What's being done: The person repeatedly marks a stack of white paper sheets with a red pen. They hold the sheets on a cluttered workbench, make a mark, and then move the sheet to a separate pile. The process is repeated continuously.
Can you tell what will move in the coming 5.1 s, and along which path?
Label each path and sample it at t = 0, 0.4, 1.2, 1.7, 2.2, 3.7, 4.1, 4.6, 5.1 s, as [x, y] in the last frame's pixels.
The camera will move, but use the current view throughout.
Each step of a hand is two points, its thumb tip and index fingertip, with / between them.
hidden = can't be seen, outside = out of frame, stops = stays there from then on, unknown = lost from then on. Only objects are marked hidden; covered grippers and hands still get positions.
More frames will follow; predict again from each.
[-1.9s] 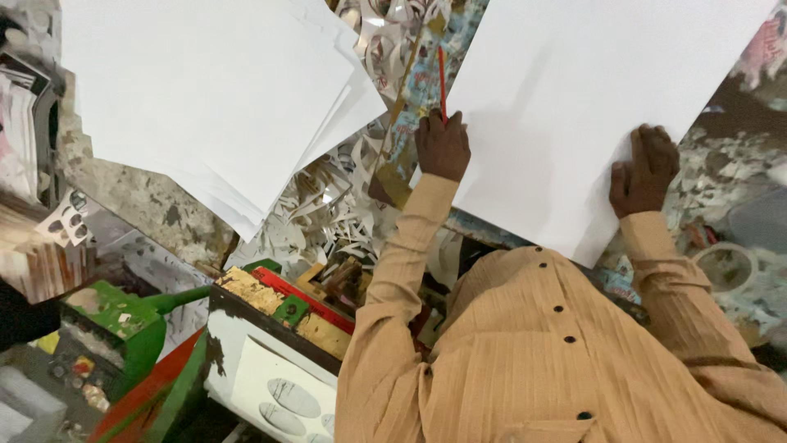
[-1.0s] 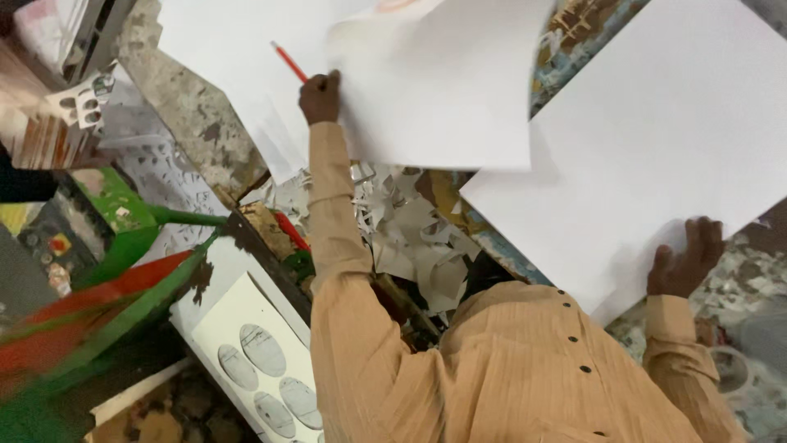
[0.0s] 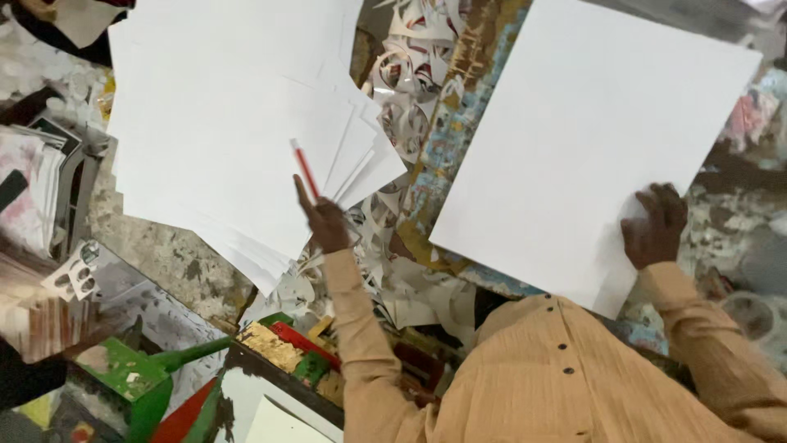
red pen: [306, 172] [609, 103] [559, 268] [529, 261] [499, 254] [196, 254] [183, 225] [649, 98] [619, 156]
white paper sheet: [590, 154] [635, 154] [620, 172] [615, 172] [594, 188] [285, 174] [274, 94] stops
white paper sheet: hidden hidden hidden hidden hidden [568, 162] [568, 162] [609, 165] [591, 164]
left hand: [317, 199]/[294, 183] [597, 133]/[594, 123] [546, 302]/[552, 269] [602, 94]/[614, 56] [482, 290]/[493, 254] [222, 217]/[224, 231] [210, 215]/[194, 219] [627, 134]/[637, 98] [594, 193]/[616, 153]
right hand: [625, 222]/[640, 200] [658, 215]/[683, 190] [647, 219]/[668, 192] [647, 221]/[673, 193] [647, 227]/[666, 194] [627, 227]/[650, 194] [625, 219]/[646, 191] [656, 213]/[693, 177] [642, 218]/[678, 185]

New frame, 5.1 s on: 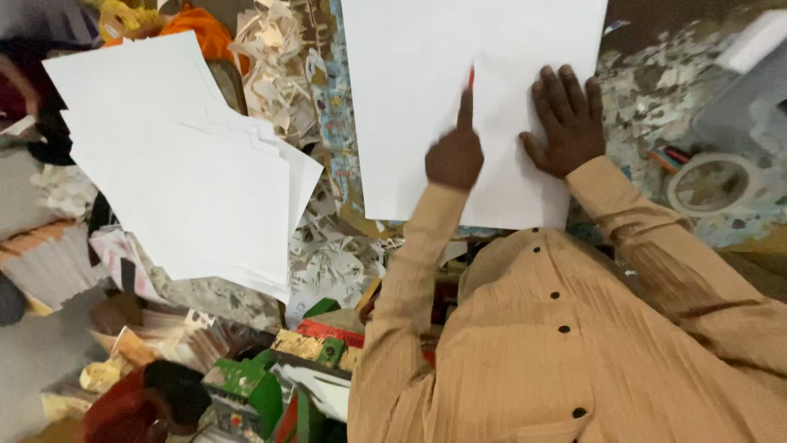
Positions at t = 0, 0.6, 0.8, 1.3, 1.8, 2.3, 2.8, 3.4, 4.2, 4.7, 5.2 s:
red pen: [470, 84] [432, 188] [421, 218] [397, 286] [317, 158] [304, 159] [194, 313] [176, 314] [337, 288] [478, 264] [453, 268]
white paper sheet: [473, 86] [470, 101] [489, 73] [457, 136] [458, 99] [424, 97] [220, 242] [160, 172] stops
white paper sheet: hidden hidden hidden hidden hidden hidden [432, 98] [432, 98] [492, 60] [470, 115] [491, 78]
left hand: [468, 130]/[461, 85] [414, 36]/[395, 0] outside [397, 318]/[390, 291] [351, 179]/[335, 170] [347, 178]/[342, 180] [201, 277]/[208, 282] [187, 286]/[179, 294] outside [467, 289]/[461, 251] outside
right hand: [526, 133]/[540, 85] [526, 138]/[541, 90] [533, 127]/[547, 77] [533, 147]/[544, 98] [507, 140]/[521, 87] [507, 155]/[517, 95] [504, 153]/[518, 97] [509, 145]/[521, 96] [548, 111]/[560, 60] [541, 129]/[551, 85] [547, 117]/[558, 71]

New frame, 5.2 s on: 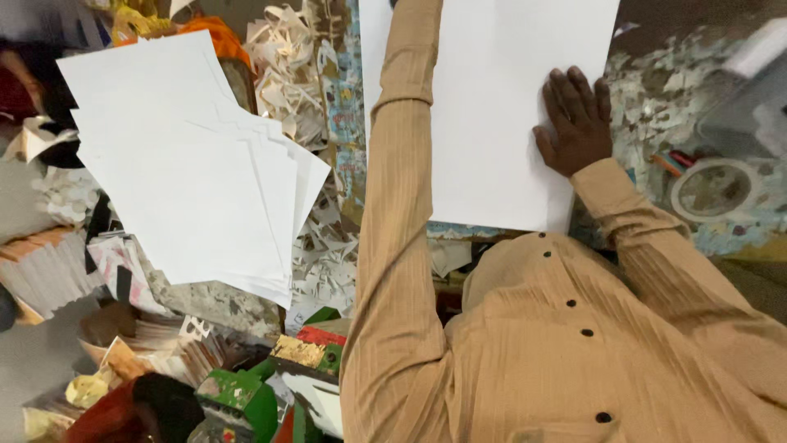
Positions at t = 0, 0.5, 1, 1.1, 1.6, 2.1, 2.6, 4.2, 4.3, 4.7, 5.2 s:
red pen: [451, 272] [429, 276] [321, 153] [334, 145] [232, 216] [208, 310] [256, 191] hidden hidden [425, 273] [333, 128]
white paper sheet: [486, 92] [462, 134] [455, 134] [454, 129] [364, 160] [218, 241] [159, 191] stops
white paper sheet: hidden hidden hidden hidden [500, 87] [500, 87] [500, 87] [499, 79] [501, 72] [473, 135] [479, 103]
left hand: [434, 8]/outside [422, 302]/[415, 268] [351, 166]/[338, 152] [361, 166]/[345, 153] [260, 206]/[259, 207] [223, 277]/[228, 289] [283, 204]/[252, 204] outside unknown
right hand: [539, 128]/[548, 86] [541, 137]/[547, 96] [534, 136]/[544, 90] [532, 137]/[543, 89] [517, 154]/[530, 100] [521, 150]/[534, 105] [558, 134]/[574, 84] [555, 120]/[571, 70] [552, 121]/[567, 72] [553, 142]/[567, 97] [541, 133]/[555, 81]

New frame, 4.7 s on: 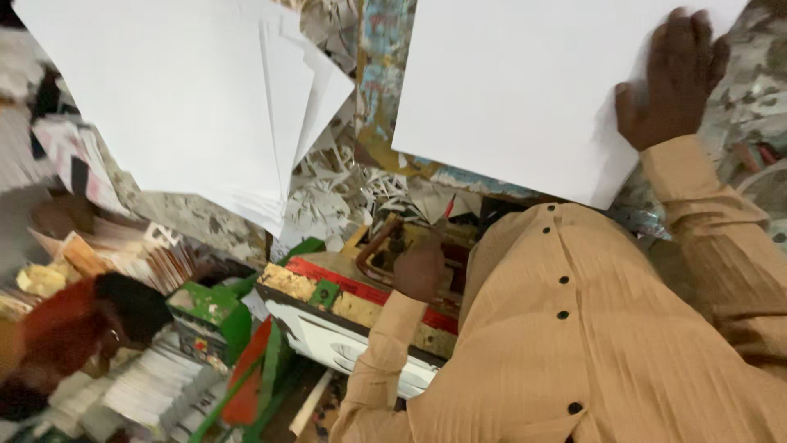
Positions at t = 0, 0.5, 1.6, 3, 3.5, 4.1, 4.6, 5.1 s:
red pen: [448, 212] [383, 23] [191, 209] [547, 124] [507, 153] [467, 184] outside outside
white paper sheet: [535, 68] [583, 13] [231, 107] [160, 61] stops
white paper sheet: hidden hidden [498, 21] [580, 9] [579, 7] [565, 38] [603, 2] outside
left hand: [436, 240]/[436, 207] [411, 66]/[391, 55] [206, 181]/[211, 192] [524, 174]/[535, 124] outside [454, 224]/[456, 183] [415, 41]/[395, 30] [430, 39]/[410, 28]
right hand: [627, 94]/[663, 41] [625, 79]/[666, 16] [587, 89]/[620, 30] [647, 64]/[694, 6] [643, 66]/[692, 3] [650, 79]/[689, 23] [645, 75]/[695, 9] [638, 75]/[677, 13]

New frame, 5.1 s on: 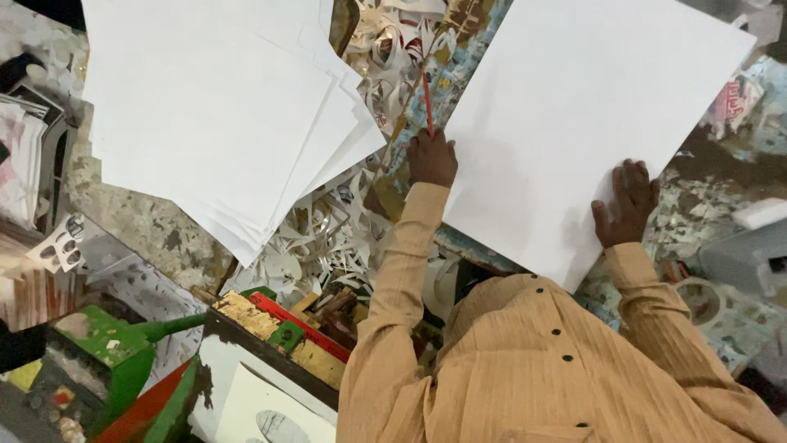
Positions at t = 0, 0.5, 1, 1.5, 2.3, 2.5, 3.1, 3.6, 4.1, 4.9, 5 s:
red pen: [428, 103] [288, 121] [185, 221] [202, 161] [539, 120] [616, 110] [552, 159] [503, 195] [414, 134] [190, 177] [162, 204]
white paper sheet: [590, 129] [463, 113] [264, 128] [220, 102] [220, 102] [220, 102] [220, 102] [220, 102] [220, 102] [220, 102] hidden
white paper sheet: hidden [547, 122] [547, 122] [547, 122] [593, 124] [582, 139] [579, 148] [573, 158] [562, 161] [329, 130] [264, 134]
left hand: [455, 141]/[441, 130] [337, 132]/[333, 139] [210, 194]/[216, 200] [235, 164]/[231, 157] [651, 58]/[657, 37] [588, 155]/[607, 113] [564, 78]/[570, 55] [487, 230]/[499, 196] [442, 166]/[433, 146] [239, 169]/[239, 177] [202, 181]/[205, 189]
right hand: [596, 197]/[618, 166] [599, 199]/[623, 163] [580, 195]/[603, 165] [599, 189]/[618, 159] [634, 192]/[661, 160] [627, 197]/[652, 166] [624, 193]/[646, 163] [626, 195]/[645, 168] [630, 202]/[642, 169] [593, 196]/[616, 161] [589, 196]/[616, 162]

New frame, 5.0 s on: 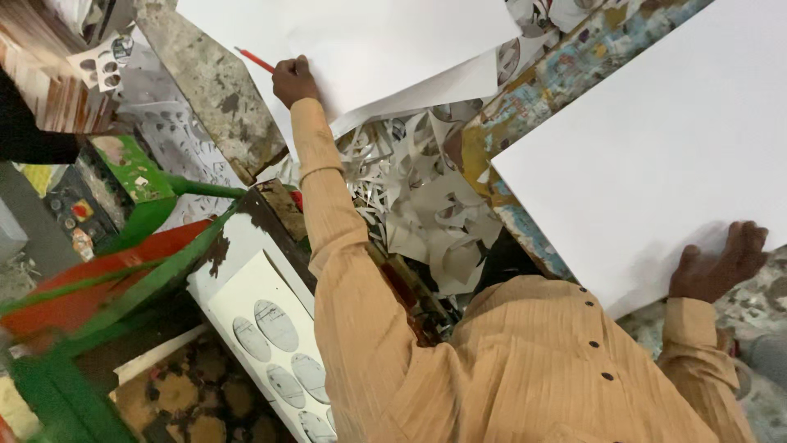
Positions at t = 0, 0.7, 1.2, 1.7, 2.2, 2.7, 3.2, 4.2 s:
red pen: [258, 60] [339, 53] outside [679, 234] [591, 295] [551, 276] [513, 258] [356, 69]
white paper sheet: [381, 31] outside stops
white paper sheet: [664, 148] [664, 148] outside outside [767, 224] [785, 242] [678, 233] [495, 128]
left hand: [304, 54]/[303, 63] [346, 80]/[331, 64] [781, 174]/[768, 187] outside [570, 306]/[597, 283] [713, 172]/[771, 140] [490, 280]/[512, 260] [384, 78]/[384, 94]
right hand: [689, 243]/[737, 224] [708, 247]/[749, 232] [758, 274]/outside [759, 276]/outside [732, 276]/[771, 259] [732, 286]/[766, 273] [721, 292]/[753, 269] unknown

